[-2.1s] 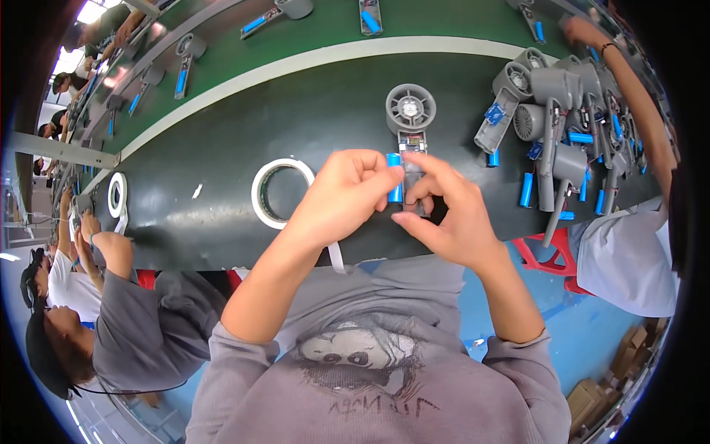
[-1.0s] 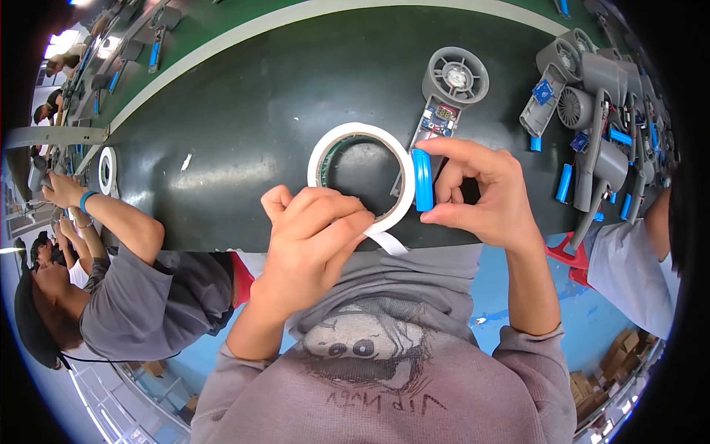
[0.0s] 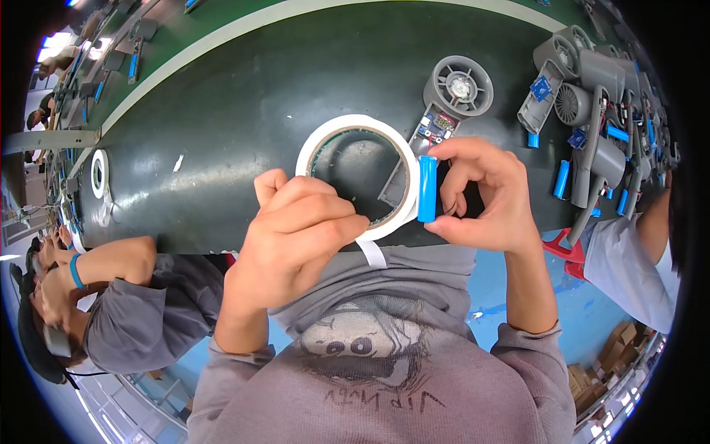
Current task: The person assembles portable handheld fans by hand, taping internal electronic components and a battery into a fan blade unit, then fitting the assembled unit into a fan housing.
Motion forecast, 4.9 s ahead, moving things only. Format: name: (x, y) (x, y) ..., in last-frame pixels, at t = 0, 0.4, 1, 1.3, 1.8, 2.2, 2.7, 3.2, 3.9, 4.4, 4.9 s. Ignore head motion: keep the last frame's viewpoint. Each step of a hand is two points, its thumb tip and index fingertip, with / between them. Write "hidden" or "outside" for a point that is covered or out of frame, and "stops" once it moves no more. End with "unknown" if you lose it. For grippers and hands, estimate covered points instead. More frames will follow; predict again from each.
white tape roll: (357, 178) (367, 206) (317, 193) (317, 193) (317, 193) (317, 193) (324, 187) (242, 136) (261, 150) (279, 155) (274, 157)
gray handheld fan unit: (440, 122) (440, 122) (440, 122) (469, 130) (474, 134) (465, 142) outside outside stops
blue cylindrical battery: (427, 189) (453, 157) (455, 195) (482, 198) (473, 191) (456, 192) outside outside stops
gray handheld fan unit: outside outside outside outside outside outside outside outside outside (388, 44) (399, 97)
blue cylindrical battery: outside outside outside outside outside outside outside outside outside (436, 102) (413, 166)
left hand: (346, 240)/(355, 223) (387, 262)/(394, 243) (468, 104)/(445, 41) (481, 124)/(469, 62) (480, 121)/(466, 62) (482, 122)/(466, 66) (327, 225)/(322, 207) (276, 177)/(262, 169) (293, 185)/(284, 177) (305, 202)/(298, 184) (389, 175)/(391, 158)
right hand: (429, 224)/(425, 153) (436, 191)/(462, 131) (472, 220)/(463, 152) (484, 226)/(478, 170) (475, 204)/(471, 164) (469, 180)/(486, 125) outside (296, 153)/(316, 182) outside (413, 98)/(433, 79) (419, 125)/(411, 132)

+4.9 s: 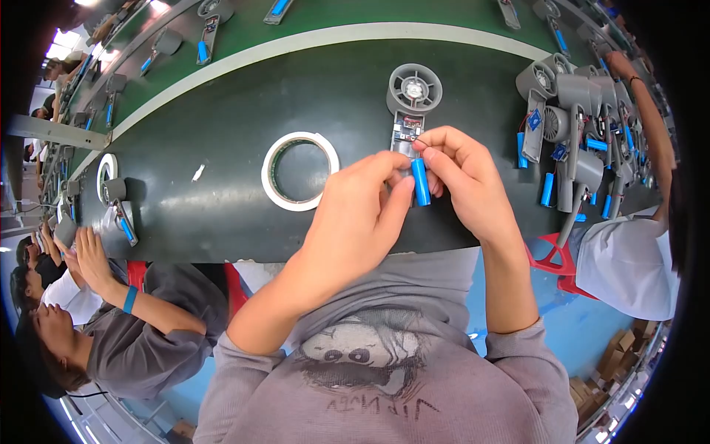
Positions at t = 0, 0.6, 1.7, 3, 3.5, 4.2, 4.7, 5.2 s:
white tape roll: (300, 171) (300, 171) (339, 193) (312, 189) (308, 195) (308, 195) (308, 195) (319, 183)
gray handheld fan unit: (409, 117) (409, 117) (409, 117) (409, 117) (424, 139) (419, 144) (396, 140) (226, 8)
blue cylindrical battery: (420, 182) (415, 172) (414, 184) (438, 165) (423, 188) (404, 183) (384, 179) (217, 20)
left hand: (401, 190)/(402, 175) (418, 166)/(397, 157) (333, 240)/(335, 230) (330, 234)/(336, 203) (432, 125)/(414, 83) (438, 126)/(416, 97) (421, 128)/(401, 79) (311, 234)/(311, 221)
right hand: (426, 147)/(418, 153) (432, 186)/(434, 167) (418, 217)/(408, 160) (442, 202)/(431, 146) (452, 218)/(437, 169) (447, 208)/(439, 164) (424, 186)/(421, 143) outside

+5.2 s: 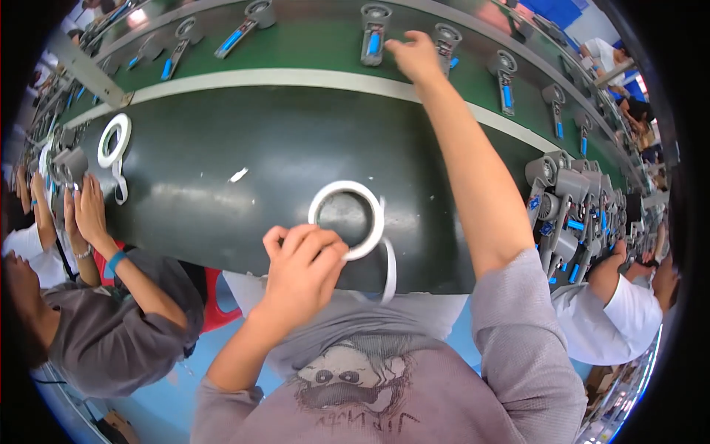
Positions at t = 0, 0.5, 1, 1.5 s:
white tape roll: (346, 220) (301, 202) (305, 201) (333, 215)
gray handheld fan unit with battery: (446, 47) (446, 47) (398, 38) (443, 135)
left hand: (330, 265)/(336, 253) (315, 240)/(312, 230) (325, 235)/(321, 226) (345, 252)/(342, 242)
right hand: (374, 42)/(391, 38) (370, 226)/(379, 219) (400, 59)/(417, 48) (446, 170)/(446, 150)

